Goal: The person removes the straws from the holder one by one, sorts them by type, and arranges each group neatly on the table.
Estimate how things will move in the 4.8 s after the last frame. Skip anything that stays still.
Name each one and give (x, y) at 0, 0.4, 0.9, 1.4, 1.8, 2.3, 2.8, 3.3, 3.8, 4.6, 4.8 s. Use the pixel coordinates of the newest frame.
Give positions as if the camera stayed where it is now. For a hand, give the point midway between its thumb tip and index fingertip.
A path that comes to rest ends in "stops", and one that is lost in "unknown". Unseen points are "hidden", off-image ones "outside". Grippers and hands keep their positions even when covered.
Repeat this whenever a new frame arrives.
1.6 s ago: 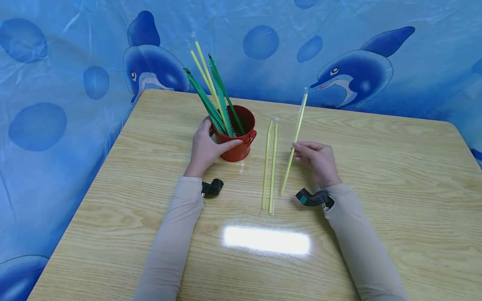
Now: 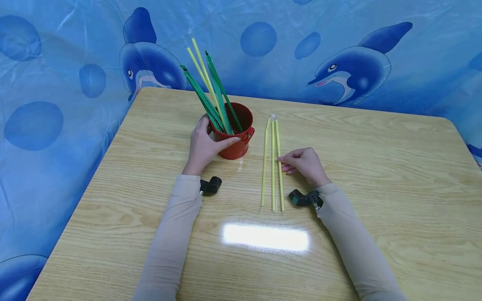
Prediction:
right hand: (284, 160) (281, 161) (282, 159) (282, 160) (283, 160) (285, 159) (287, 155) (287, 154) (284, 152) (256, 123) (246, 111)

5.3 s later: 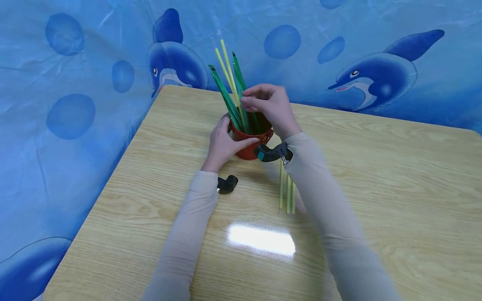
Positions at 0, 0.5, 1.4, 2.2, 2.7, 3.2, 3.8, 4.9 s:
wrapped yellow straw: (233, 84) (233, 84) (225, 89) (230, 85) (234, 82) (238, 78) (252, 68) (269, 69)
right hand: (246, 96) (241, 98) (239, 106) (240, 103) (242, 101) (243, 99) (253, 91) (268, 83)

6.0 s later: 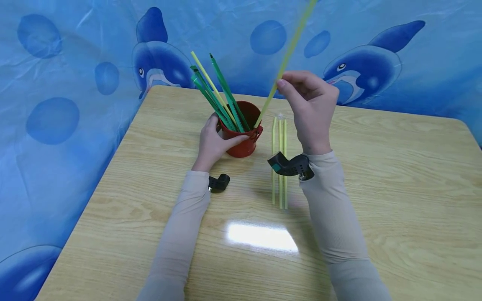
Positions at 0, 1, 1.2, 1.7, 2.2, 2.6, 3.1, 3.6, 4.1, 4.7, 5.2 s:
wrapped yellow straw: (285, 63) (305, 64) (307, 63) (306, 65) (312, 68) (323, 73) (332, 76) (334, 86) (330, 107) (318, 130) (311, 141)
right hand: (283, 78) (298, 79) (299, 80) (297, 82) (305, 84) (313, 90) (320, 99) (325, 109) (327, 121) (320, 135) (314, 141)

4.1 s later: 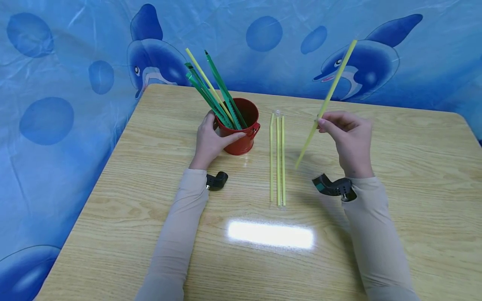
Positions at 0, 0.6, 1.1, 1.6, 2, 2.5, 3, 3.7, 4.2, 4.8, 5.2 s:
wrapped yellow straw: (326, 103) (314, 126) (307, 137) (299, 148) (297, 152) (292, 158) (290, 162) (288, 163) (286, 162) (282, 161) (281, 161)
right hand: (324, 117) (317, 132) (311, 138) (303, 146) (301, 148) (298, 153) (296, 157) (294, 157) (292, 156) (288, 152) (288, 151)

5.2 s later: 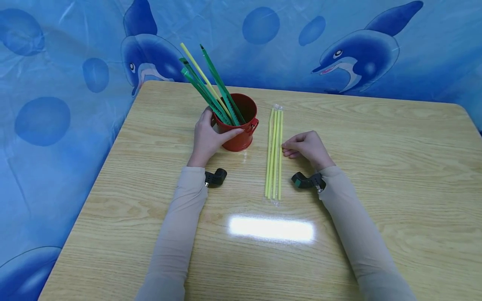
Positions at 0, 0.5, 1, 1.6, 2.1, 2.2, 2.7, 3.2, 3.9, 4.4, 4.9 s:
right hand: (287, 145) (289, 144) (291, 138) (284, 128) (272, 114) (270, 110) (248, 100) (227, 94) (224, 97) (222, 103) (221, 105)

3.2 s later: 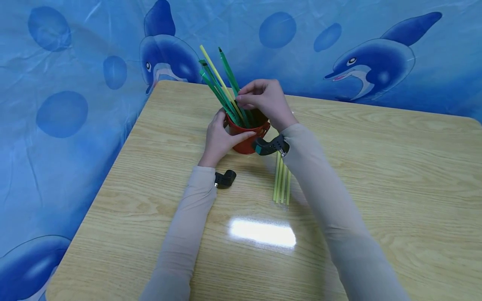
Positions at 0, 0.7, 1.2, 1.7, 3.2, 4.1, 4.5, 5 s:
wrapped yellow straw: (223, 84) (223, 84) (219, 89) (218, 89) (258, 73) (323, 68) (344, 69) (355, 70)
right hand: (241, 95) (238, 99) (236, 105) (235, 106) (260, 95) (300, 94) (313, 95) (321, 95)

